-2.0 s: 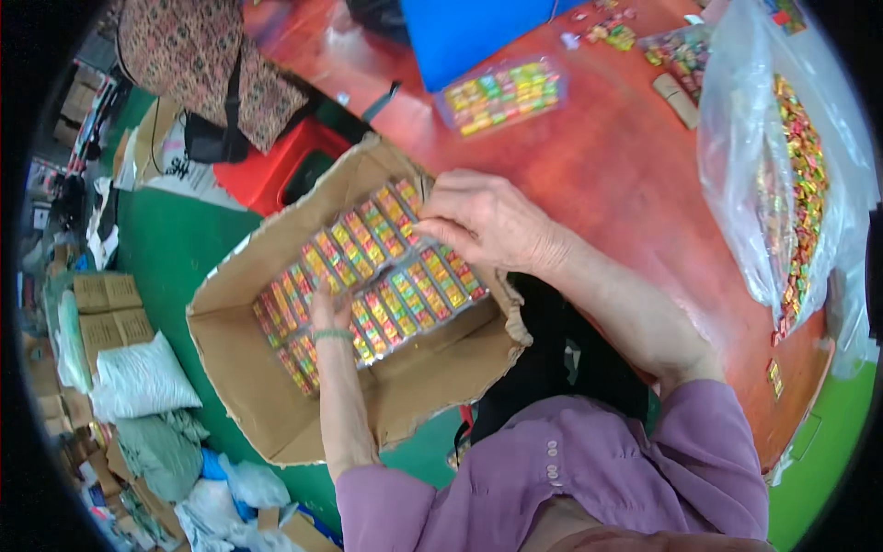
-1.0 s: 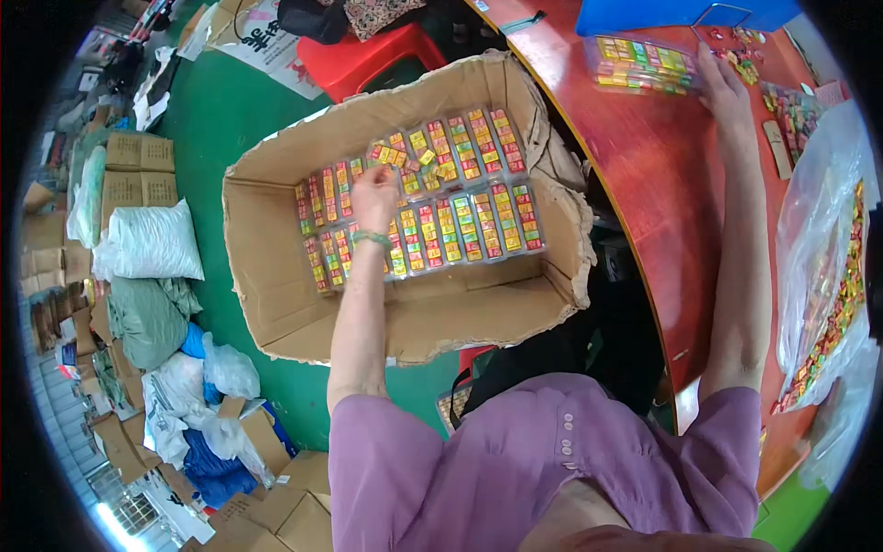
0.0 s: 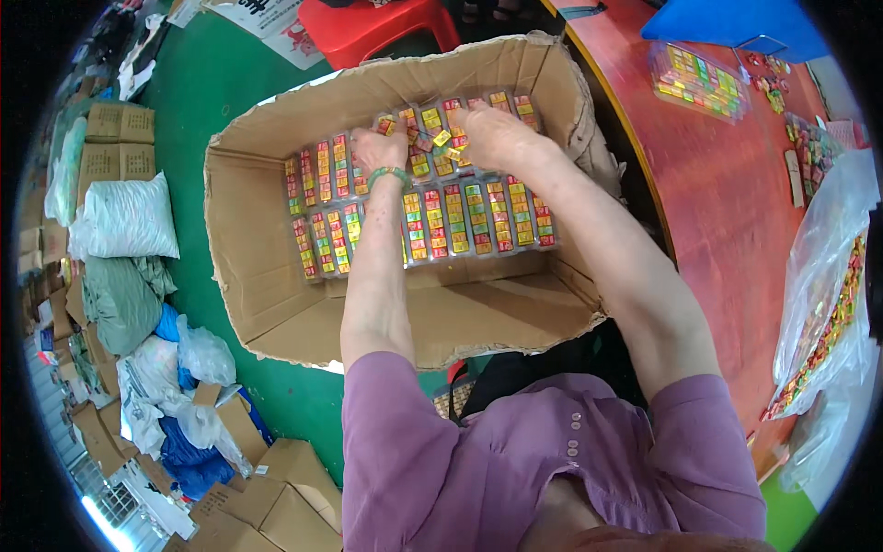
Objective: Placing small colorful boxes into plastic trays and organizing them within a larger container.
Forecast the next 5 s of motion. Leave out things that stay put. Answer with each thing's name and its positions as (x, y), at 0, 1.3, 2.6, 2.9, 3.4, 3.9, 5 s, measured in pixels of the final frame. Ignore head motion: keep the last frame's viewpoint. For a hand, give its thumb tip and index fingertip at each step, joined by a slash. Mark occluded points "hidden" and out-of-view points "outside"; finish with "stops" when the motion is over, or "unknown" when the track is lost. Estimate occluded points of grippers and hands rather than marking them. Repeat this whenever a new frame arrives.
clear tray of yellow and red boxes: (413, 135) (407, 149) (443, 218) (462, 266) (496, 327) (545, 360) (589, 377)
small yellow box: (441, 138) (442, 150) (486, 245) (491, 311) (523, 375) (564, 399) hidden
small pink box: hidden (427, 152) (463, 214) (481, 242) (506, 281) (358, 377) (358, 377)
left hand: (401, 122)/(364, 131) (369, 132)/(362, 147) (408, 171)/(410, 179) (428, 212)/(427, 225) (454, 255)/(455, 269) (524, 289)/(518, 299) (583, 329)/(572, 337)
right hand: (467, 151)/(458, 126) (459, 155)/(455, 139) (505, 252)/(500, 230) (510, 318)/(494, 297) (545, 381)/(534, 365) (565, 405)/(563, 392) (598, 412)/(606, 402)

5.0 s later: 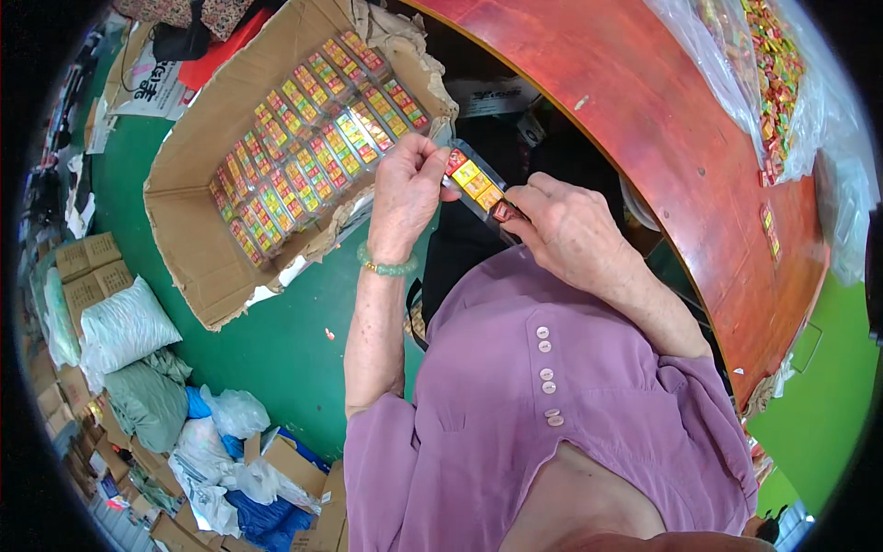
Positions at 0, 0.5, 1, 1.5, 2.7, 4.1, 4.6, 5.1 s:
clear tray of yellow and red boxes: (480, 189) (478, 202) (485, 216) (486, 215) (494, 214) (485, 204) (475, 192) (383, 148)
small yellow box: hidden hidden (531, 230) (512, 253) (515, 244) (510, 229) hidden hidden
left hand: (444, 147)/(441, 161) (451, 163)/(449, 172) (453, 165)/(449, 176) (458, 170)/(453, 181) (458, 160)/(454, 173) (442, 151)/(442, 163) (427, 154)/(421, 157) (364, 156)/(370, 148)
right hand: (515, 224)/(518, 208) (519, 245)/(507, 232) (510, 250)/(495, 231) (527, 261)/(501, 242) (533, 244)/(511, 223) (512, 245)/(509, 199) (494, 221)/(494, 211) (408, 174)/(410, 168)

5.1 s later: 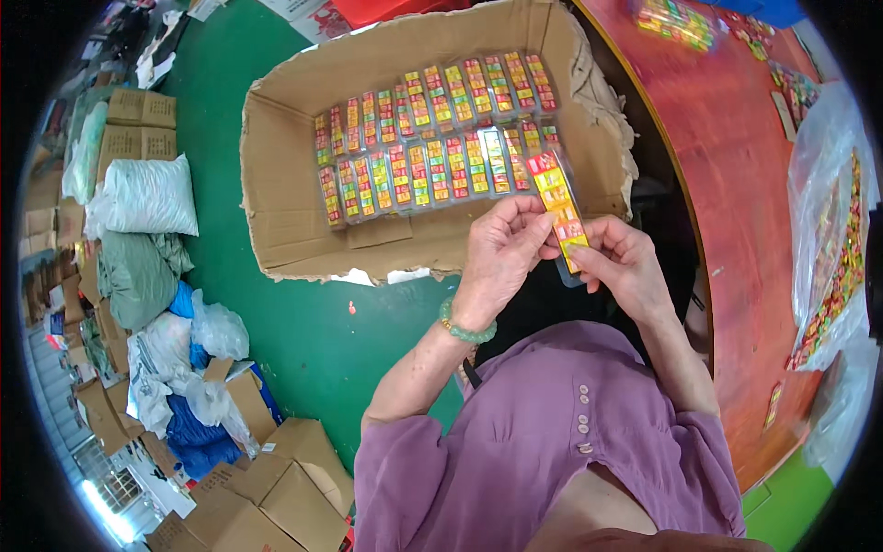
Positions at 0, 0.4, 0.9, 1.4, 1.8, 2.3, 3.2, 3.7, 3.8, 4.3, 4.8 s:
clear tray of yellow and red boxes: (557, 211) (435, 147) (407, 110) (418, 105) (390, 113) (390, 113) (390, 113) (390, 113) (390, 113) (390, 113) hidden
stack of filled clear trays: (676, 22) (676, 22) (676, 22) (676, 22) (676, 22) (668, 22) (676, 93) (612, 162) (587, 171) (457, 147) (385, 123)
left hand: (545, 214)/(549, 206) (425, 146)/(430, 143) (400, 106)/(402, 110) (407, 104)/(402, 109) (395, 99)/(379, 95) (618, 44)/outside (648, 78)/(618, 72) (615, 184)/(588, 128) (588, 202)/(574, 153) (456, 168)/(459, 148) (389, 133)/(387, 134)
right hand: (572, 251)/(572, 243) (561, 222)/(562, 184) (672, 209)/(674, 192) (674, 207)/(676, 196) (708, 237)/(707, 224) (688, 56)/(685, 6) (702, 134)/(695, 95) (662, 176)/(642, 138) (635, 175)/(614, 140) (522, 112)/(468, 79) (667, 129)/(652, 85)

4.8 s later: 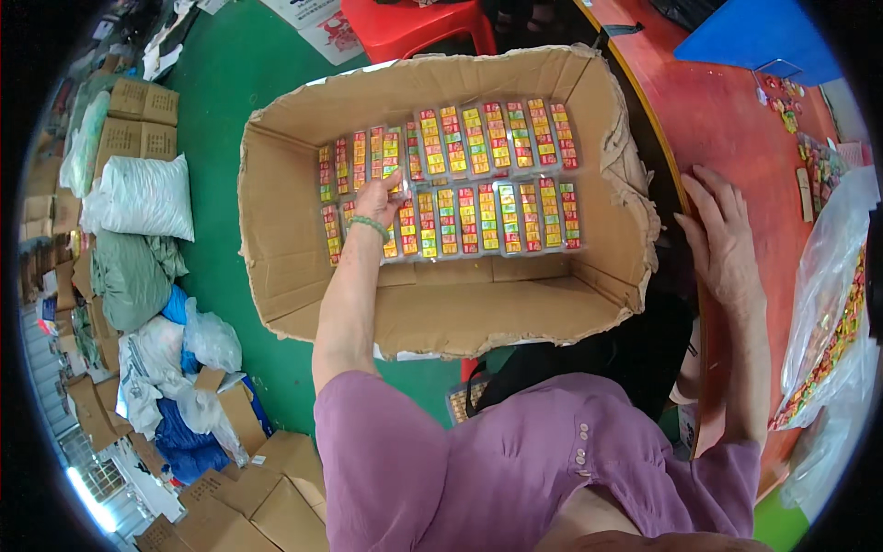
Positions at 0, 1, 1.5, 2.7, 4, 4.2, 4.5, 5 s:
left hand: (396, 172)/(394, 171) (411, 160)/(393, 162) (410, 145)/(396, 146) (517, 56)/(509, 52) (715, 489)/(728, 474) (708, 492)/(720, 477) (705, 487)/(717, 475) (706, 484)/(717, 473)
right hand: (693, 218)/(688, 173) (692, 217)/(681, 175) (691, 217)/(680, 177) (740, 432)/(743, 432) (712, 498)/(708, 494) (706, 490)/(697, 486) (703, 488)/(698, 483) (691, 489)/(691, 486)

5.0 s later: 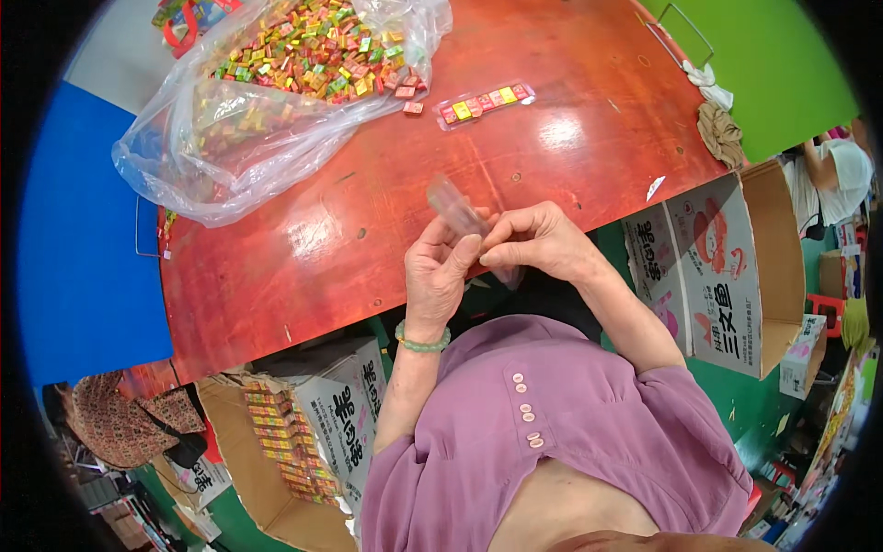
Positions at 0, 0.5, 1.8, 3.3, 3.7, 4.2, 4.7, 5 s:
empty clear plastic tray: hidden hidden hidden hidden hidden (465, 201) (477, 176) (475, 172)
nested empty clear plastic trays: (473, 230) (464, 224) (445, 214) (446, 215) (467, 233) (420, 248) (435, 252) (445, 239)
left hand: (472, 237)/(471, 204) (459, 227)/(460, 200) (432, 216)/(440, 191) (451, 225)/(445, 194) (462, 241)/(457, 204) (416, 255)/(411, 223) (426, 256)/(425, 226) (445, 248)/(439, 214)
right hand: (488, 256)/(486, 254) (494, 224)/(496, 228) (524, 130)/(506, 113) (472, 257)/(473, 231) (489, 249)/(490, 255) (505, 205)/(497, 196) (502, 199)/(504, 186) (476, 272)/(473, 246)

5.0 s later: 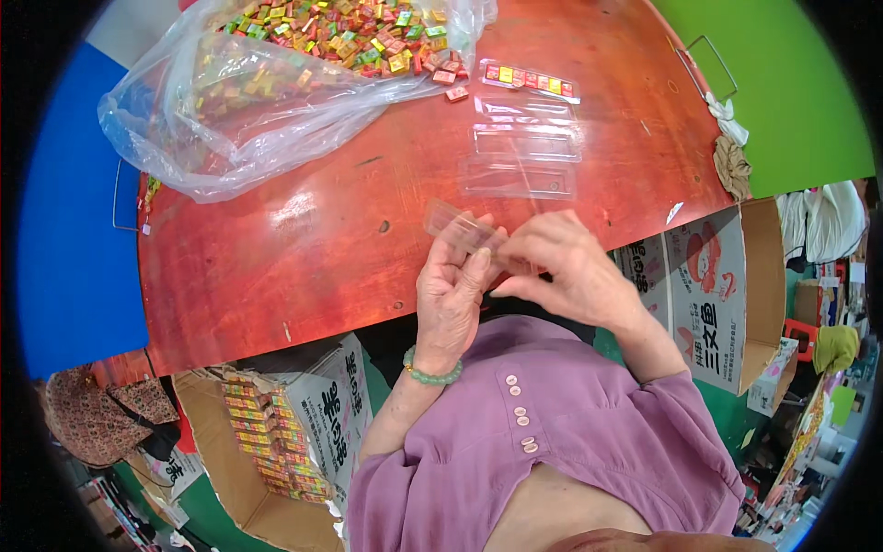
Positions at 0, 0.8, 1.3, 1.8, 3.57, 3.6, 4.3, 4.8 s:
clear tray of red and yellow boxes: (530, 81) (530, 81) (530, 81) (530, 81) (530, 81) (530, 81) (580, 64) (324, 193)
empty clear plastic tray: (526, 142) (526, 142) (526, 142) (526, 142) (537, 117) (540, 115) (538, 125) (538, 125)
empty clear plastic tray: (517, 179) (517, 179) (517, 179) (517, 179) (541, 140) (545, 138) (535, 150) (535, 150)
empty clear plastic tray: hidden (483, 237) (497, 206) (497, 206) (548, 165) (552, 163) (533, 176) (533, 176)
nested empty clear plastic trays: (480, 241) (452, 260) (447, 261) (460, 264) (546, 195) (549, 193) (534, 205) (534, 205)
left hand: (480, 252)/(473, 214) (466, 262)/(458, 229) (456, 270)/(447, 239) (474, 277)/(456, 238) (563, 222)/(541, 151) (565, 222)/(543, 151) (501, 220)/(460, 157) (434, 185)/(405, 170)
right hand: (510, 280)/(510, 252) (509, 258)/(523, 257) (504, 266)/(505, 225) (490, 290)/(496, 285) (560, 75)/(560, 58) (568, 71)/(568, 56) (598, 56)/(596, 56) (490, 85)/(481, 87)

